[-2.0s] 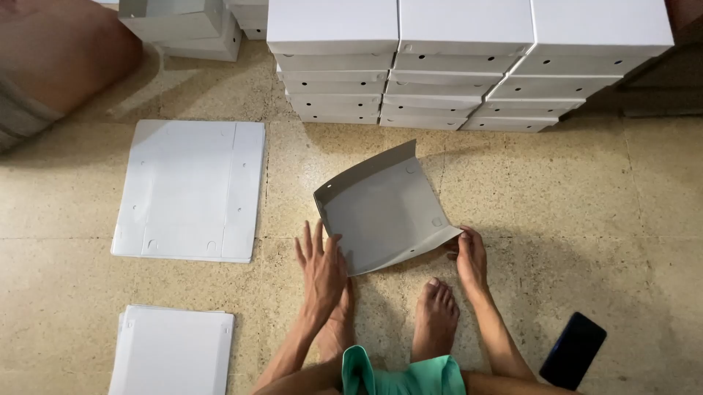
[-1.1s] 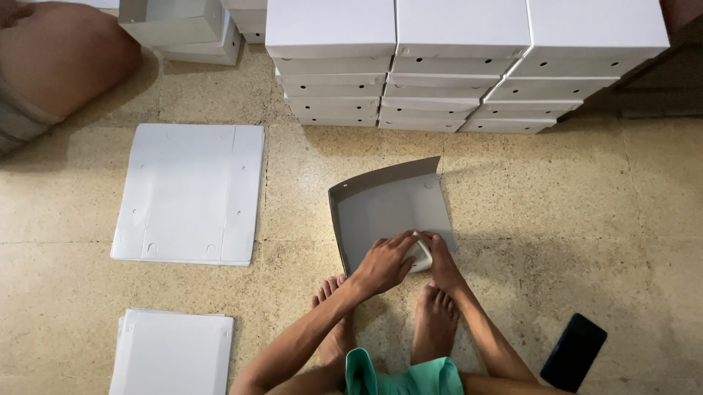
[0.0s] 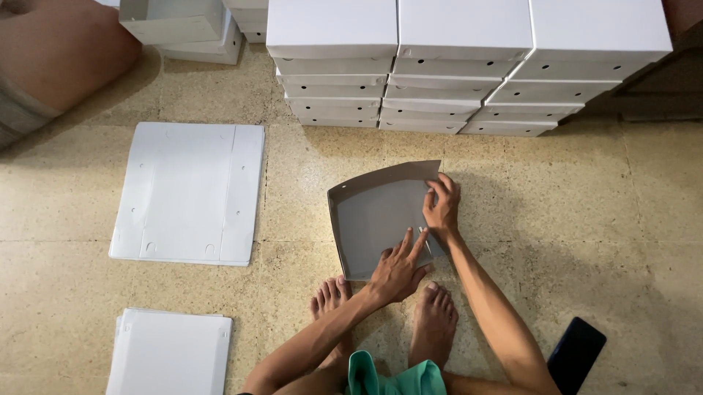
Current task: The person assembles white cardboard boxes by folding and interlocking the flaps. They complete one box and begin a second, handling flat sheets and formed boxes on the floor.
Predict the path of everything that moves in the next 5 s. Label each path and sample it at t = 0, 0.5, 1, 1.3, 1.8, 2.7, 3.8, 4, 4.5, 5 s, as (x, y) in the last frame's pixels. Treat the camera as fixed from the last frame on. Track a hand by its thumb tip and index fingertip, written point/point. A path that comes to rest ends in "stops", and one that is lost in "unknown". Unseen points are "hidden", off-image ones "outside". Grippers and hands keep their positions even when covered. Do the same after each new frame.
open cardboard box with grey interior: (383, 224) (380, 223) (379, 223) (375, 223) (374, 218) (373, 219) (347, 218) (346, 220) (361, 225) (356, 225)
left hand: (431, 267)/(425, 228) (432, 266)/(426, 227) (432, 260)/(427, 225) (433, 253)/(428, 223) (423, 260)/(425, 224) (424, 262)/(427, 220) (400, 258)/(396, 231) (398, 264)/(398, 243) (399, 280)/(406, 261) (397, 273)/(392, 267)
right hand: (433, 191)/(428, 186) (425, 198)/(427, 182) (411, 177)/(408, 168) (409, 181)/(403, 158) (412, 184)/(402, 165) (432, 216)/(446, 206) (407, 244)/(402, 226) (403, 249)/(397, 234) (410, 264)/(411, 255) (408, 260)/(402, 267)

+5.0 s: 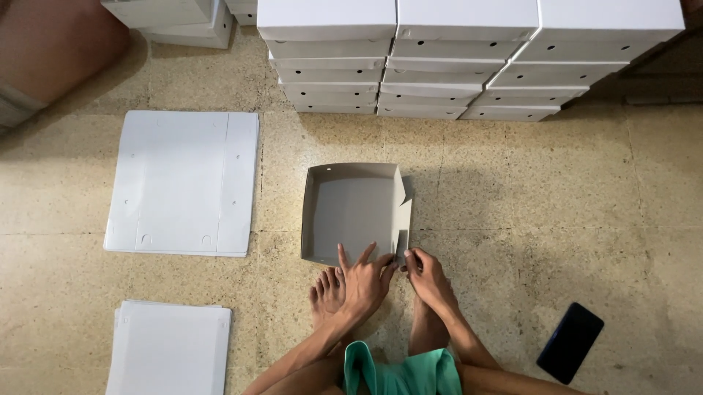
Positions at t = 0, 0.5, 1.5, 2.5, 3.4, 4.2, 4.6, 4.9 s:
left hand: (396, 263)/(391, 258) (388, 257)/(389, 254) (396, 276)/(393, 256) (406, 197)/(393, 198) (406, 195)/(384, 180) (404, 195)/(383, 181) (385, 183)/(385, 186) (386, 180)/(389, 187)
right hand: (408, 251)/(402, 258) (396, 248)/(395, 254) (389, 256)/(396, 256) (394, 263)/(402, 272) (385, 172)/(392, 187) (384, 169)/(391, 188) (384, 166)/(388, 177) (385, 167)/(389, 174)

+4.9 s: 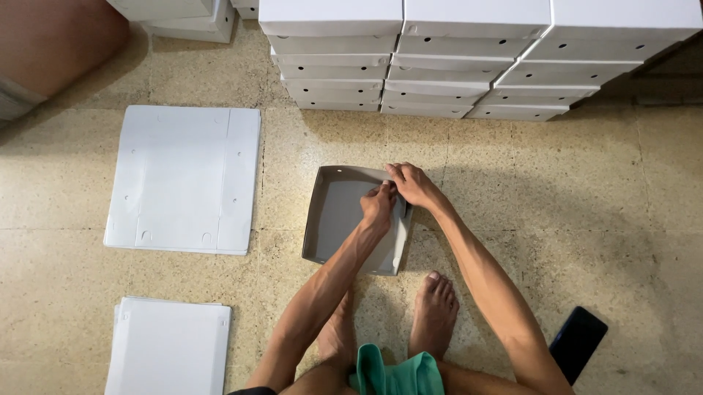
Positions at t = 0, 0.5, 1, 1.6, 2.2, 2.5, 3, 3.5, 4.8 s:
left hand: (388, 179)/(391, 186) (386, 184)/(391, 188) (384, 184)/(390, 188) (387, 181)/(389, 187) (385, 185)/(389, 187) (385, 182)/(388, 185) (383, 181)/(387, 184) (388, 196)/(387, 198) (388, 204)/(390, 205)

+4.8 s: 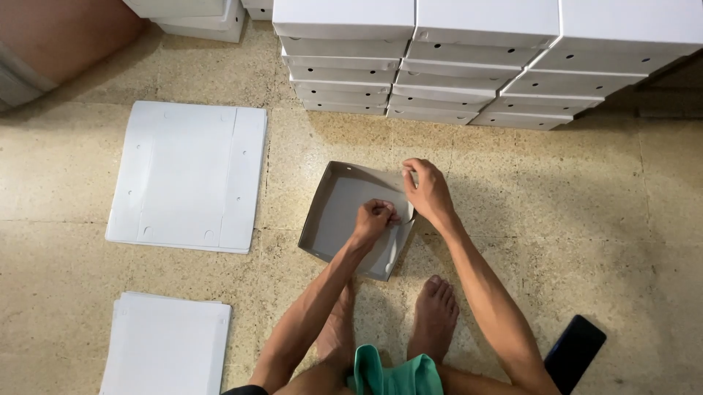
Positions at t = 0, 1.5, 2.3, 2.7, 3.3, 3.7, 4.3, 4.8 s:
open cardboard box with grey interior: (358, 219) (361, 219) (359, 221) (358, 222) (356, 223) (353, 222) (361, 219) (372, 220)
left hand: (392, 206)/(394, 207) (409, 224)/(409, 215) (419, 200)/(410, 195) (404, 199)/(404, 205) (406, 206)/(409, 202) (407, 211)/(407, 200) (414, 224)/(405, 197) (331, 192)/(330, 166)
right hand: (406, 176)/(403, 167) (413, 233)/(418, 233) (425, 212)/(424, 210) (408, 204)/(412, 218) (404, 208)/(403, 218) (411, 208)/(403, 212) (404, 201)/(413, 193) (410, 187)/(407, 161)

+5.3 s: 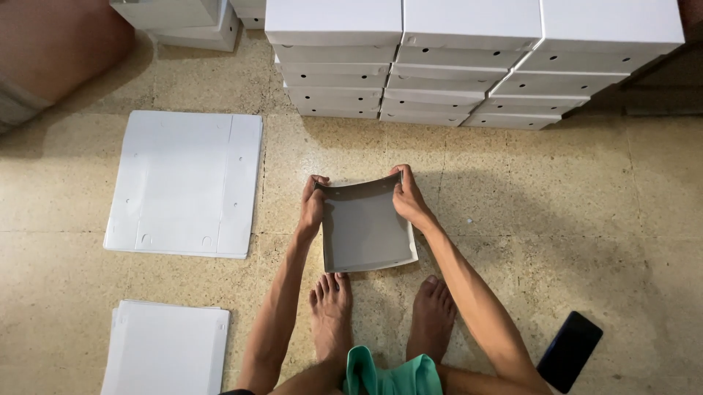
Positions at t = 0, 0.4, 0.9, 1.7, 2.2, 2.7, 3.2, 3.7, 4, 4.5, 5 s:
open cardboard box with grey interior: (366, 223) (366, 224) (364, 226) (377, 192) (376, 191) (379, 191) (379, 192) (373, 188) (370, 187) (350, 194) (373, 207)
left hand: (324, 196)/(326, 186) (328, 201)/(325, 188) (324, 185)/(312, 175) (348, 241)/(336, 213) (339, 235)/(339, 214) (338, 234)/(342, 216) (339, 235)/(342, 219) (336, 233)/(334, 213) (315, 236)/(291, 223) (317, 232)/(306, 212) (340, 250)/(329, 222)
right hand: (399, 186)/(390, 174) (399, 189)/(390, 175) (407, 192)/(399, 180) (407, 229)/(422, 205) (412, 235)/(416, 211) (417, 234)/(418, 212) (417, 234)/(419, 212) (412, 234)/(414, 214) (404, 242)/(412, 223) (402, 251)/(413, 239) (393, 253)/(415, 226)

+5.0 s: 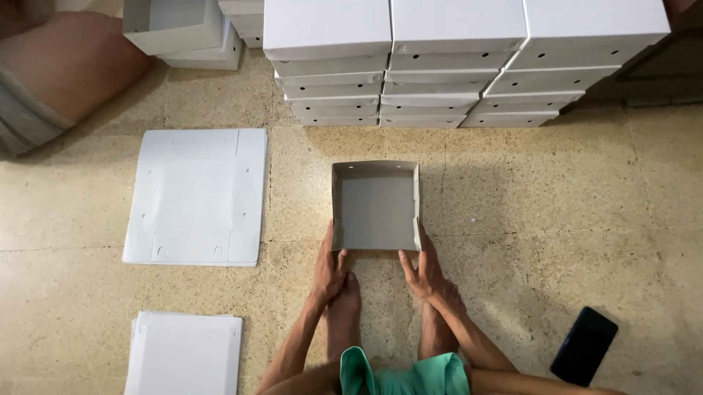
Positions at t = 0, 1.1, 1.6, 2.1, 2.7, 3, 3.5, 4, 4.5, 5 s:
open cardboard box with grey interior: (376, 207) (352, 196) (369, 206) (374, 203) (374, 201) (374, 199) (350, 203) (375, 211) (376, 207) (370, 195)
left hand: (345, 250)/(334, 223) (334, 241)/(309, 230) (322, 236)/(320, 214) (334, 248)/(331, 225) (335, 249)/(334, 226) (337, 242)/(316, 220) (334, 240)/(299, 231) (344, 245)/(330, 217) (342, 248)/(334, 221) (349, 243)/(306, 225)
right hand: (398, 250)/(418, 224) (384, 272)/(391, 273) (399, 256)/(419, 223) (403, 249)/(413, 224) (408, 245)/(411, 225) (407, 248)/(414, 227) (398, 259)/(400, 263) (405, 255)/(420, 226) (409, 247)/(418, 221) (406, 252)/(414, 226)

